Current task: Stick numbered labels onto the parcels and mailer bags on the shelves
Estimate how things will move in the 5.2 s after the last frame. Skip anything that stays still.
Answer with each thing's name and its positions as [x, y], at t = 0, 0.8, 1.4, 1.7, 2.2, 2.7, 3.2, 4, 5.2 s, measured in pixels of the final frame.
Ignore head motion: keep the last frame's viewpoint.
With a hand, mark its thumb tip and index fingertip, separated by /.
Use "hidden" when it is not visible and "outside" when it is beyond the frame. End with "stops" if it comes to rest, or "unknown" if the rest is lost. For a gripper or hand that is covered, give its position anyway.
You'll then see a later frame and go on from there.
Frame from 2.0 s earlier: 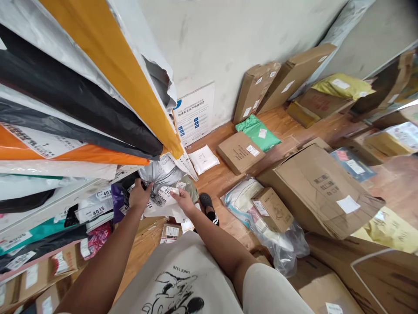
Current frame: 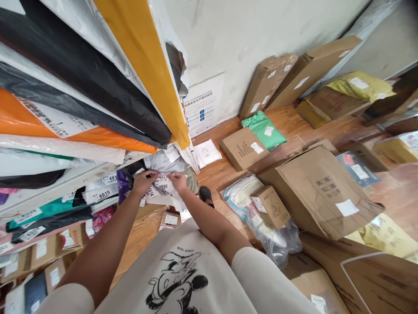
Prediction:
long strip of numbered labels: [161, 191] [164, 191] [172, 192] [169, 185] [153, 208] [124, 298] outside outside [168, 250]
right hand: [166, 172]/[167, 178] [168, 180]/[168, 183] [170, 172]/[174, 176] [162, 158]/[164, 161] [162, 181]/[165, 183] [123, 285]/[136, 274] outside [173, 308]/[180, 297] unknown

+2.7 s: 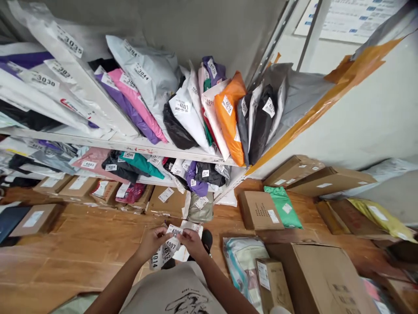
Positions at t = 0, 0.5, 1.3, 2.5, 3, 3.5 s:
long strip of numbered labels: [170, 247] outside outside [147, 264] [160, 263] [157, 261]
left hand: [173, 234]/[166, 241] [155, 290]/[148, 300] [161, 309]/outside [164, 276]/[159, 276] [161, 255]/[161, 264] [158, 250]/[160, 258]
right hand: [177, 235]/[177, 237] [146, 297]/[154, 289] [164, 310]/[169, 308] unknown

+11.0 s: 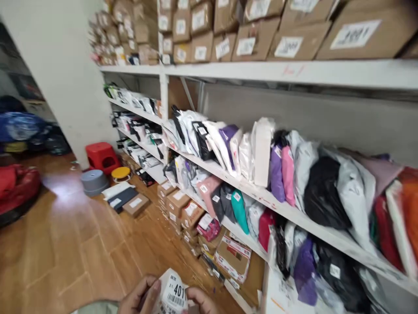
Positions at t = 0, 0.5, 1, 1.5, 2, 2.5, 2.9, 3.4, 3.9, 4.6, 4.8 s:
long strip of numbered labels: hidden hidden [128, 146] [129, 111] [157, 115] [180, 118] [113, 111] [97, 105] [103, 98] [137, 85] [136, 89]
white label 4011: hidden hidden [145, 119] [146, 85] [137, 83] [128, 81] [122, 79] [103, 98] [106, 88] [138, 62] [144, 57]
white label 4012: hidden hidden [138, 125] [139, 91] [131, 88] [123, 86] [117, 85] [108, 88] [99, 90] [130, 68] [132, 72]
white label 4013: hidden hidden [129, 128] [137, 97] [129, 95] [122, 93] [116, 92] [92, 98] [93, 91] [129, 73] [129, 77]
white label 4014: hidden hidden [130, 145] [142, 108] [133, 105] [124, 101] [116, 99] hidden hidden [137, 84] [137, 88]
white label 4015: hidden hidden [122, 152] [139, 115] [130, 110] [121, 106] [113, 103] hidden hidden [136, 90] [135, 92]

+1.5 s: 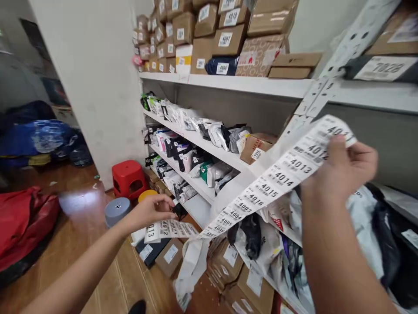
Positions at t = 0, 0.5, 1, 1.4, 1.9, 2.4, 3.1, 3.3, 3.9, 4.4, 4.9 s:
long strip of numbered labels: [261, 194] [303, 190] [331, 187] [196, 167] [160, 148] [171, 133] [228, 109] [224, 116] [218, 114] [223, 111] [223, 105]
white label 4011: [334, 133] [290, 121] [254, 111] [231, 105] [174, 136] [181, 118] [243, 66] [254, 56] [257, 55] stops
white label 4012: [315, 150] [273, 136] [241, 125] [221, 119] [192, 120] [169, 121] [231, 78] [230, 86] [221, 84] [224, 76] [262, 16]
white label 4013: [298, 165] [263, 152] [235, 141] [217, 134] [157, 139] [162, 126] [228, 90] [226, 97] [217, 95] [222, 87] [224, 74]
white label 4014: [281, 178] [253, 165] [228, 154] [210, 146] hidden hidden [229, 107] [226, 113] [219, 112] [225, 105] [226, 94]
white label 4015: [267, 190] [242, 176] [219, 163] [202, 154] hidden hidden [227, 118] [222, 121] [216, 120] [223, 114] [223, 105]

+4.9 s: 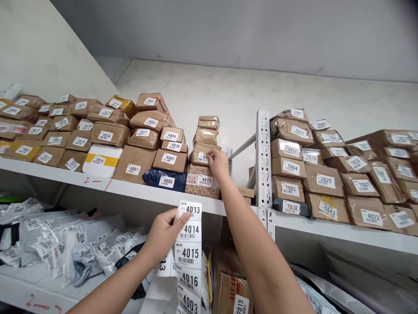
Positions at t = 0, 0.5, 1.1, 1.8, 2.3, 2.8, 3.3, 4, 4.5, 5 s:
long strip of numbered labels: [189, 253] [177, 241] [188, 238] [160, 244] [164, 234] [167, 233] [173, 225] [171, 217] stops
white label 4013: [190, 210] [180, 199] [187, 187] [204, 134] stops
white label 4014: [189, 230] [179, 218] [190, 203] [165, 206] [169, 186] [173, 183] [205, 135] [206, 122] [209, 116] [208, 120]
white label 4015: [189, 254] [177, 239] [189, 222] [162, 226] [168, 205] [172, 199] [182, 188] [178, 188] stops
left hand: [190, 213]/[181, 228] [179, 200]/[176, 214] [192, 191]/[186, 196] [165, 206]/[161, 220] [169, 186]/[167, 193] [172, 176]/[166, 193] [182, 185]/[167, 194] [176, 186]/[164, 195] [176, 187]/[164, 197] [176, 188]/[165, 198]
right hand: [209, 156]/[206, 155] [192, 170]/[191, 165] [191, 184]/[189, 185] [210, 134]/[206, 128] [175, 174]/[171, 173] [176, 181]/[182, 181] [206, 143]/[204, 145] [212, 121]/[208, 117] [213, 114]/[212, 113] [213, 119]/[212, 116]

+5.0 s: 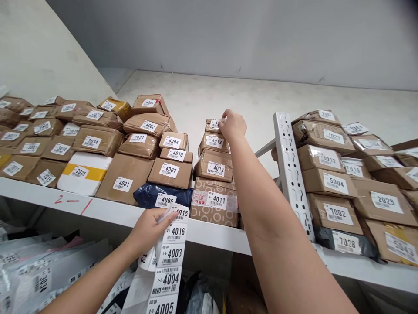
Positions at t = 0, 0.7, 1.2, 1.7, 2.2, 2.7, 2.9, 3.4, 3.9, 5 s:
long strip of numbered labels: [169, 257] [169, 258] [168, 259] outside outside outside outside outside outside outside
white label 4015: [180, 213] [181, 213] [179, 211] [214, 275] [264, 300] [341, 269] [279, 230] [300, 232] [272, 235] [266, 231]
left hand: [177, 212]/[162, 226] [177, 212]/[162, 226] [176, 211]/[161, 225] [207, 268]/[206, 286] [264, 306]/outside [269, 284]/[238, 299] [239, 231]/[229, 219] [243, 232]/[237, 218] stops
right hand: [222, 123]/[221, 119] [221, 125]/[225, 119] [227, 123]/[225, 118] [216, 278]/[210, 268] outside/[273, 296] [345, 267]/[329, 260] [297, 227]/[290, 224] [319, 229]/[305, 224] [287, 231]/[281, 231] [273, 237]/[271, 225]

